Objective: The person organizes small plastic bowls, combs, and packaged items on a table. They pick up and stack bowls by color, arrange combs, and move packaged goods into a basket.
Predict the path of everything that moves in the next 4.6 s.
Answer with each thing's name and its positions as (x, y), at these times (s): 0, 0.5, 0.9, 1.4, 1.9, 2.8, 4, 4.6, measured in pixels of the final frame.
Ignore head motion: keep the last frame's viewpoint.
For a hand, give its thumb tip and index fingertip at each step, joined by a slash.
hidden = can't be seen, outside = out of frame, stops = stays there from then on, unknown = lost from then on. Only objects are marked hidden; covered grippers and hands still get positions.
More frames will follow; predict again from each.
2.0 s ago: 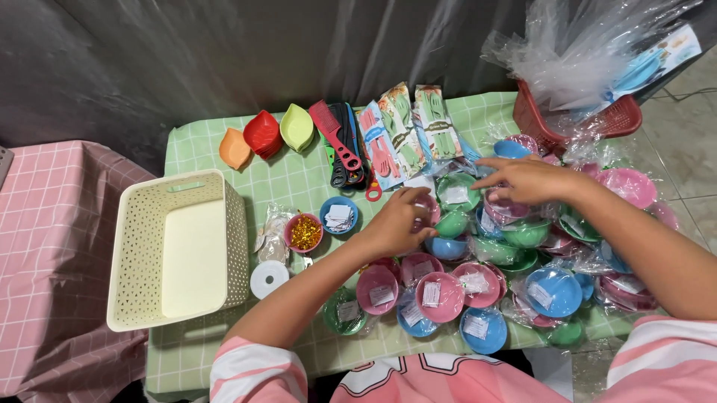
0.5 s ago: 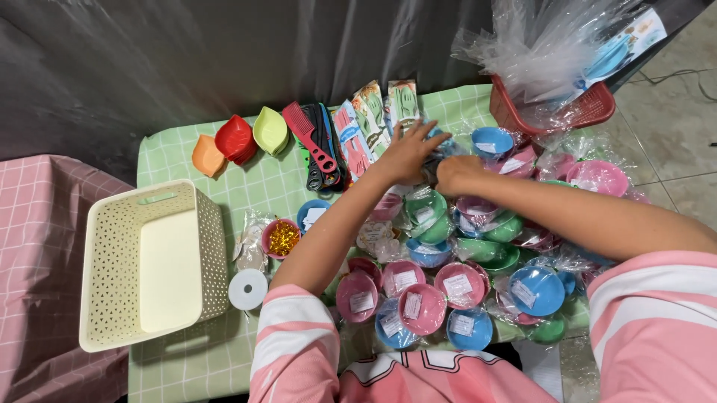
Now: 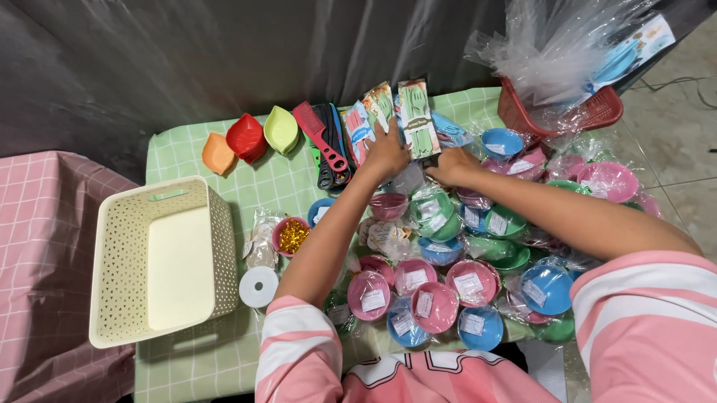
bunch of packaged plastic cutlery: (392, 123) (397, 122) (393, 127) (410, 119) (407, 123) (401, 124) (400, 130) (400, 130)
wrapped small pink bowl: (389, 206) (389, 206) (389, 206) (389, 206) (389, 206) hidden (364, 197) (366, 200)
left hand: (407, 149)/(392, 121) (403, 158)/(387, 129) (402, 153)/(373, 122) (425, 149)/(394, 110) (373, 152)/(370, 138) (418, 199)/(431, 140) (409, 219)/(403, 204) (362, 250)/(375, 229)
right hand: (426, 174)/(444, 174) (423, 184)/(436, 184) (440, 115)/(451, 126) (419, 138)/(446, 121) (413, 137)/(437, 116) (484, 145)/(482, 131) (424, 204)/(421, 205) (523, 148)/(532, 138)

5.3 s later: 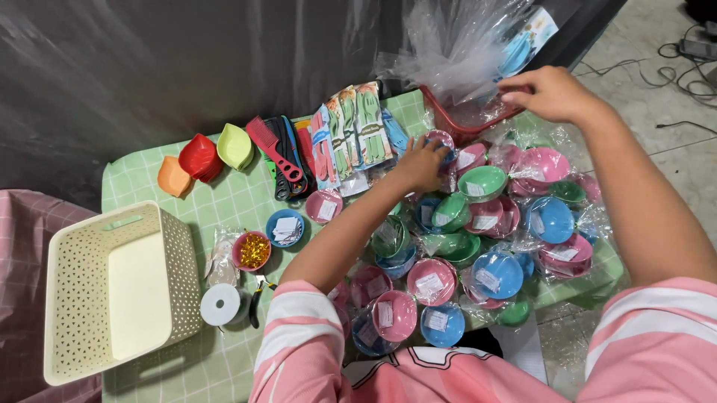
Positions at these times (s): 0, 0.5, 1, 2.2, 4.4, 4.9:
cream perforated plastic basket: (121, 291) (121, 291) (121, 291) (121, 291) (103, 275) (85, 289)
left hand: (447, 181)/(451, 147) (448, 134)/(462, 117) (440, 123)/(434, 122) (242, 354)/(242, 343) (149, 327)/(135, 330) (151, 334)/(132, 342)
right hand: (504, 99)/(496, 86) (638, 172)/(633, 162) (579, 191)/(577, 177) (585, 149)/(579, 139) (348, 140)/(350, 138) (190, 192)/(183, 191)

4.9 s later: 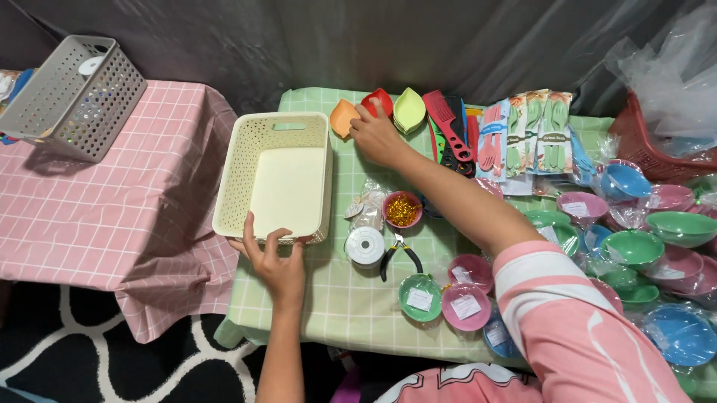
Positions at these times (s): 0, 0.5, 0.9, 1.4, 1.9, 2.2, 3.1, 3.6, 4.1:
cream perforated plastic basket: (276, 179) (257, 177) (255, 177) (311, 123) (317, 116) stops
orange leaf-shaped dish: (343, 118) (339, 121) (358, 102) (411, 105) (414, 101) (412, 103) (414, 99) (418, 106) (418, 106)
left hand: (300, 240)/(290, 240) (276, 246)/(273, 245) (282, 239)/(274, 241) (328, 175)/(316, 171) (338, 170)/(328, 163) (339, 170)/(329, 163) (343, 168)/(329, 162) (341, 164)/(316, 146) (353, 289)/(347, 269)
right hand: (360, 134)/(356, 131) (350, 141)/(348, 131) (367, 123)/(368, 125) (418, 128)/(419, 130) (417, 119)/(415, 118) (426, 127)/(415, 123) (408, 116)/(408, 99) (597, 94)/(588, 75) outside

